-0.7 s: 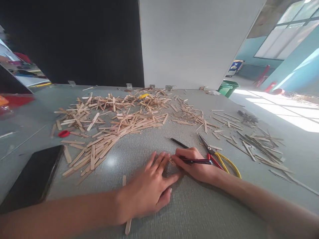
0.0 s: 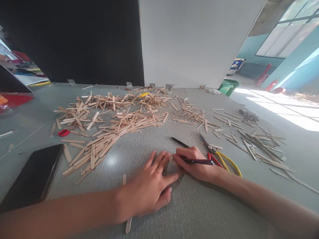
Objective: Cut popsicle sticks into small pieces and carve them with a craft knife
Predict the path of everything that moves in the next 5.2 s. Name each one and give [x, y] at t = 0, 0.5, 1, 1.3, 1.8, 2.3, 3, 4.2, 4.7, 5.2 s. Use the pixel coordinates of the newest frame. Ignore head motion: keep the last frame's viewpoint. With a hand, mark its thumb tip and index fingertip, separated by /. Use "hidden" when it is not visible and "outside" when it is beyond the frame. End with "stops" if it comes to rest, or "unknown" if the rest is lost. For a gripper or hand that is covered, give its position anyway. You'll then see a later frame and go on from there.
maroon craft knife: [195, 161] [197, 159] [197, 155] [196, 158] [195, 158] [197, 156] [198, 149] [197, 152] stops
notched wooden popsicle stick: [173, 161] [174, 161] [176, 163] [175, 162] [174, 161] [173, 164] [184, 173] [176, 161] [175, 159] [174, 158]
left hand: [171, 189]/[182, 173] [170, 187]/[182, 172] [170, 190]/[182, 172] [171, 191]/[182, 173] [171, 190]/[181, 171] [170, 187]/[180, 176] [172, 186]/[182, 178] [172, 187]/[179, 164] [172, 188]/[181, 165] [172, 190]/[183, 169]
right hand: [173, 158]/[185, 164] [174, 156]/[188, 164] [174, 153]/[182, 163] [173, 154]/[183, 163] [172, 154]/[183, 163] [175, 149]/[182, 158] [178, 143]/[179, 146] [174, 148]/[179, 157] [174, 152]/[183, 160] [173, 153]/[180, 160]

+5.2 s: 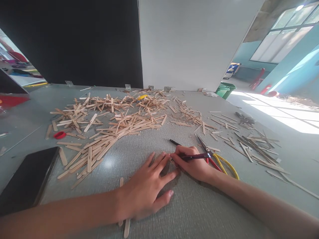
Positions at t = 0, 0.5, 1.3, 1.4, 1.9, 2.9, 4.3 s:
left hand: [170, 193]/[182, 172] [173, 196]/[182, 177] [177, 201]/[178, 178] [177, 201]/[178, 178] [173, 199]/[178, 177] [175, 201]/[182, 176] [172, 196]/[180, 179]

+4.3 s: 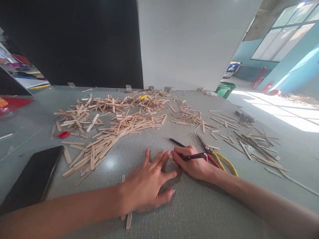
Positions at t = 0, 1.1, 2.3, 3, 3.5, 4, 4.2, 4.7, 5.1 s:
maroon craft knife: [191, 157] [191, 155] [191, 158] [194, 154] [195, 155] [189, 159] [190, 158] [199, 127] [185, 147]
notched wooden popsicle stick: [171, 159] [172, 159] [171, 159] [171, 160] [160, 169] [166, 144] [168, 147] [160, 139] [163, 142]
left hand: [172, 192]/[179, 176] [173, 194]/[180, 173] [172, 194]/[178, 174] [172, 193]/[180, 170] [152, 167]/[153, 174] [158, 151]/[165, 144] [159, 153]/[167, 150] [149, 142]/[156, 146] [154, 148]/[160, 144]
right hand: [170, 154]/[184, 161] [170, 152]/[179, 161] [171, 153]/[183, 162] [173, 150]/[181, 161] [173, 147]/[175, 155] [173, 149]/[172, 149] [175, 149]/[174, 151] [196, 128]/[189, 120] [204, 153]/[184, 143]

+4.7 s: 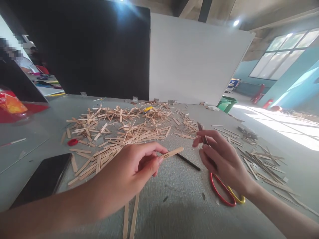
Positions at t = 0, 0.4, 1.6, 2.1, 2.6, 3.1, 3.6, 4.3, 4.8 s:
maroon craft knife: [206, 144] [196, 164] [196, 171] [195, 171] [180, 178] [180, 180] [176, 182] [174, 182] [179, 166]
notched wooden popsicle stick: [171, 154] [174, 157] [179, 164] [178, 164] [172, 177] [171, 178] [170, 179] [168, 180] [171, 163]
left hand: [162, 156]/[167, 160] [167, 163]/[170, 159] [174, 170]/[177, 166] [172, 169]/[175, 166] [170, 180]/[168, 193] [170, 182]/[174, 182] [170, 184]/[174, 184] [168, 184]/[173, 184] [167, 165]/[163, 177]
right hand: [204, 145]/[197, 137] [214, 171]/[195, 160] [218, 179]/[199, 166] [215, 180]/[196, 167] [196, 177]/[189, 182] [190, 177]/[184, 179] [191, 177]/[186, 182] [189, 179]/[184, 182] [196, 171]/[183, 160]

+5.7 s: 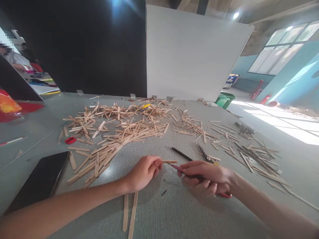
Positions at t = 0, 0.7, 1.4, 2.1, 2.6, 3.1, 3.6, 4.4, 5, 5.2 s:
maroon craft knife: [181, 171] [176, 173] [172, 175] [173, 173] [174, 170] [175, 169] [175, 166] [172, 175] stops
left hand: [164, 159]/[161, 173] [165, 162]/[162, 176] [165, 164]/[162, 177] [164, 165]/[163, 178] [165, 166]/[164, 178] [164, 168]/[163, 180] [167, 166]/[167, 180] [167, 172]/[170, 161] [164, 172]/[168, 160] [167, 175]/[168, 160]
right hand: [181, 175]/[182, 178] [173, 179]/[182, 187] [169, 174]/[177, 184] [170, 169]/[179, 179] [169, 177]/[179, 187] [172, 174]/[182, 183] [176, 168]/[178, 175] [179, 192]/[173, 193] [172, 182]/[166, 188] [176, 187]/[173, 193]

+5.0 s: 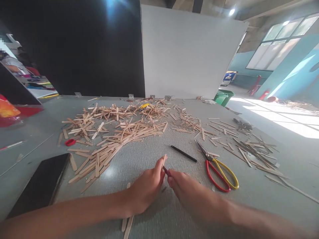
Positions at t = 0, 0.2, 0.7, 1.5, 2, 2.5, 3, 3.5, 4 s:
maroon craft knife: [168, 173] [169, 171] [170, 170] [172, 176] [193, 146] [160, 146] stops
notched wooden popsicle stick: [164, 163] [165, 163] [164, 164] [166, 173] [158, 169] [167, 165] [184, 125] [221, 174] [235, 186]
left hand: [163, 170]/[167, 158] [165, 172]/[167, 158] [170, 170]/[166, 150] [173, 183]/[169, 177] [167, 170]/[165, 158] [166, 168]/[170, 164] [178, 128]/[176, 134] [222, 168]/[194, 179] [237, 185]/[210, 194]
right hand: [171, 178]/[165, 185] [175, 183]/[172, 189] [174, 182]/[177, 188] [176, 177]/[187, 191] [194, 146]/[188, 145] [217, 168]/[221, 175] [230, 169]/[210, 182] unknown

